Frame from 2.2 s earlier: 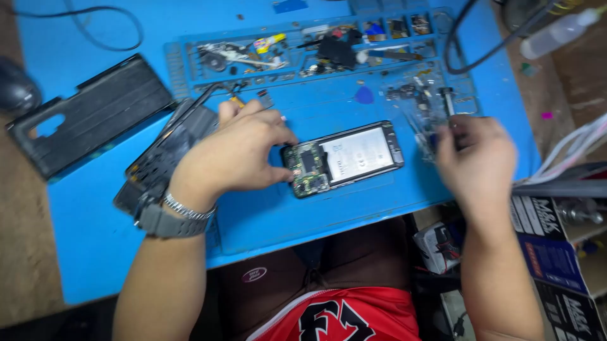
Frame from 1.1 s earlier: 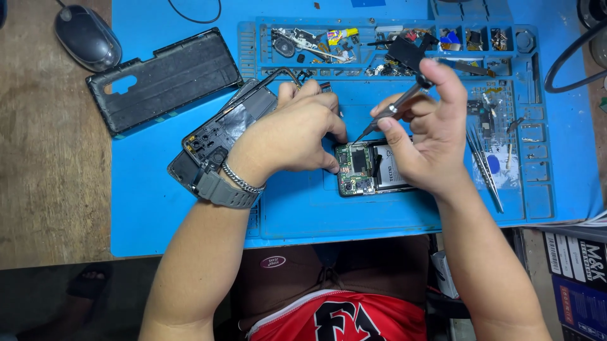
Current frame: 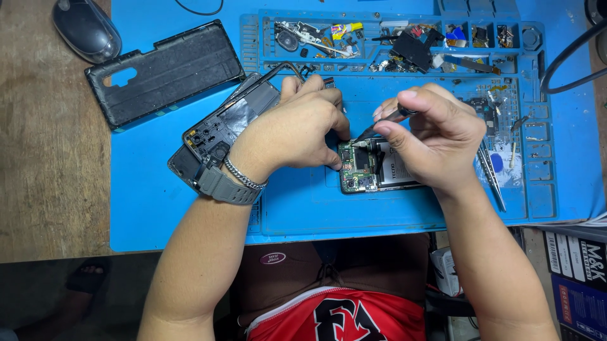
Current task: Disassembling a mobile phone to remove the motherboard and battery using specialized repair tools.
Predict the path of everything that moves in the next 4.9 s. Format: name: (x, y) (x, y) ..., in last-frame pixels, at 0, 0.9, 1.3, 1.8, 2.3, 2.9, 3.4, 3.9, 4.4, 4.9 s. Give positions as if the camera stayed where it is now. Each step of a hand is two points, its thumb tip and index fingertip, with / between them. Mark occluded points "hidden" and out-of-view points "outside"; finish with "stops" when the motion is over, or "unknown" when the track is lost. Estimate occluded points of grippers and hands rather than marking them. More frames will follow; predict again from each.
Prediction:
metal precision screwdriver: (382, 124) (380, 128) (381, 126) (382, 124) (407, 106) (421, 93) (422, 94) (419, 97) (424, 94) (434, 91)
left hand: (341, 172)/(344, 144) (340, 172)/(343, 144) (339, 170)/(345, 143) (340, 172)/(345, 143) (346, 164)/(347, 142) (307, 111)/(307, 118) (315, 164)/(314, 177) (301, 153)/(303, 174) (309, 156)/(305, 176) (334, 168)/(325, 152)
right hand: (377, 128)/(399, 98) (376, 130)/(398, 103) (387, 130)/(401, 97) (388, 126)/(406, 94) (420, 106)/(454, 58) (437, 86)/(478, 43) (436, 87)/(472, 44) (432, 91)/(468, 46) (438, 89)/(475, 44) (450, 85)/(487, 42)

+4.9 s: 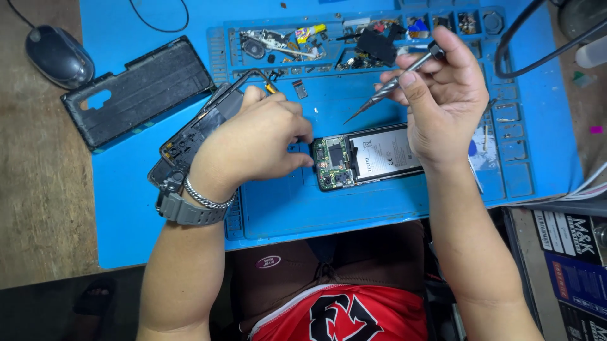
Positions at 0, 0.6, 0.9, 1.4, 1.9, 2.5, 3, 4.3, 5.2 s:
metal precision screwdriver: (395, 82) (392, 105) (381, 126) (399, 115) (398, 134) (391, 147) (394, 142) (385, 152) (392, 143)
left hand: (311, 167)/(301, 151) (324, 196)/(324, 143) (324, 196)/(326, 142) (324, 196)/(324, 143) (322, 195)/(324, 143) (323, 196)/(323, 147) (323, 195)/(323, 147) (320, 187)/(327, 147) (320, 186)/(329, 145)
right hand: (408, 76)/(437, 31) (404, 96)/(428, 62) (391, 126)/(409, 104) (415, 106)/(440, 83) (410, 133)/(417, 124) (403, 150)/(391, 138) (406, 145)/(395, 133) (402, 155)/(391, 147) (404, 144)/(392, 136)

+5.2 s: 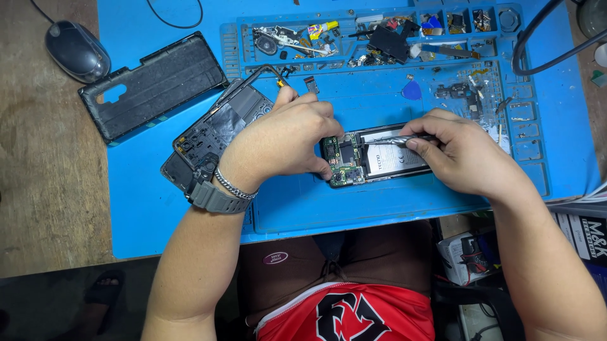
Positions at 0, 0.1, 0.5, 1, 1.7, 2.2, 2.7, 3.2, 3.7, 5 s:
metal precision screwdriver: (402, 140) (411, 135) (427, 108) stops
metal tweezers: hidden hidden hidden (472, 138) (398, 183) (395, 184) (405, 177) (405, 180) (402, 182) (469, 140)
green phone motherboard: (344, 160) (344, 160) (344, 160) (344, 160) (344, 160) (344, 160) (344, 160) (345, 160) (345, 161) (322, 132)
left hand: (328, 183)/(338, 141) (329, 182)/(336, 143) (330, 192)/(334, 138) (327, 189)/(335, 138) (329, 189)/(332, 143) (330, 185)/(328, 146) (335, 186)/(324, 149) (335, 188)/(341, 140) (338, 185)/(346, 145) (316, 114)/(333, 103)
right hand: (414, 141)/(401, 133) (425, 138)/(415, 129) (435, 111)/(435, 102) (477, 155)/(482, 149) (412, 190)/(411, 182) (417, 184)/(418, 180) (416, 186)/(420, 171) (415, 188)/(416, 172) (407, 188)/(410, 173) (417, 169)/(424, 142)

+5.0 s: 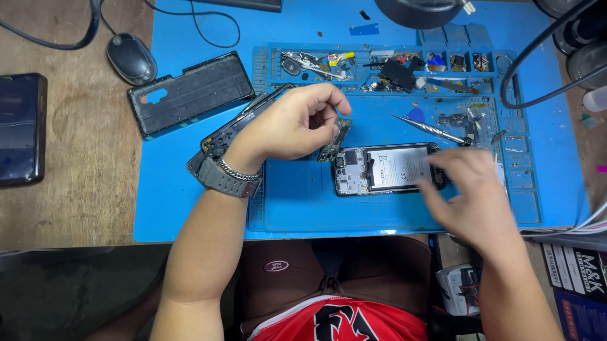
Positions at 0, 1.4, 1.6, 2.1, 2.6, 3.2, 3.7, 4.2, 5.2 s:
metal tweezers: (463, 156) (479, 168) (479, 168) (479, 168) (479, 168) (479, 168) (456, 176) (472, 176) (438, 182)
opened phone body with white battery: (389, 170) (389, 170) (389, 170) (389, 170) (386, 169) (383, 168) (389, 169) (389, 169) (376, 177)
green phone motherboard: (335, 140) (365, 149) (365, 150) (365, 141) (346, 109) (347, 147) (345, 153) (337, 164) (343, 131)
left hand: (331, 125)/(346, 116) (351, 124)/(361, 130) (352, 123)/(361, 129) (362, 139)/(366, 139) (341, 111)/(338, 116) (343, 148)/(340, 156) (343, 158)/(336, 161) (328, 165)/(335, 168) (337, 137)/(334, 138)
right hand: (418, 183)/(425, 159) (380, 164)/(370, 175) (380, 166)/(368, 179) (377, 150)/(383, 141) (393, 192)/(384, 142) (375, 187)/(395, 147) (457, 192)/(455, 181) (450, 191)/(457, 183) (406, 221)/(421, 174)

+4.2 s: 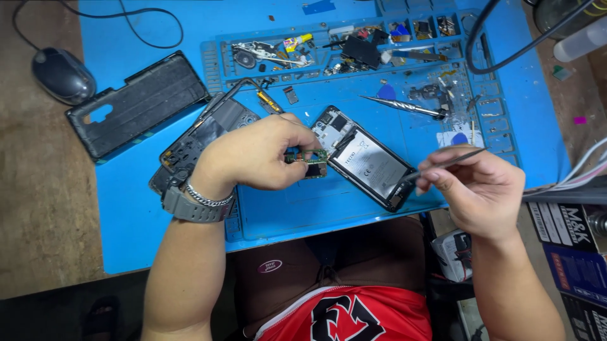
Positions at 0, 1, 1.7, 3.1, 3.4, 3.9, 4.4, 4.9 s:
metal tweezers: (443, 164) (410, 172) hidden (534, 182) (537, 161) (527, 143) (509, 138) (513, 147)
opened phone body with white battery: (362, 158) (353, 165) (394, 165) (398, 165) (400, 166) (401, 167) (399, 167) (394, 167)
green phone motherboard: (307, 161) (307, 126) (317, 121) (316, 128) stops
left hand: (298, 164)/(307, 165) (301, 133)/(299, 134) (312, 120)/(316, 97) (390, 189)/(405, 141) (386, 188)/(398, 141) stops
right hand: (428, 172)/(434, 163) (388, 208)/(398, 156) (426, 201)/(423, 141) (510, 176)/(524, 180) (513, 153)/(520, 150) (508, 135)/(499, 125) (482, 131)/(465, 129) (497, 138)/(483, 132)

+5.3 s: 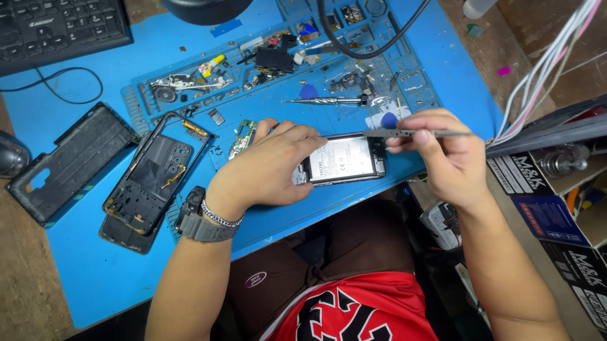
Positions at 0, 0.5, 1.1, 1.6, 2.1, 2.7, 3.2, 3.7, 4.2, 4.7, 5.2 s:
metal tweezers: (417, 134) (365, 182) (332, 183) (359, 195) (429, 97) (436, 127) stops
right hand: (419, 129)/(405, 127) (368, 185)/(365, 187) (355, 208)/(339, 212) (386, 204)/(382, 205) (431, 106)/(435, 94) (394, 82)/(401, 69) (400, 81)/(405, 73) (414, 87)/(414, 75) (459, 204)/(454, 197) outside outside

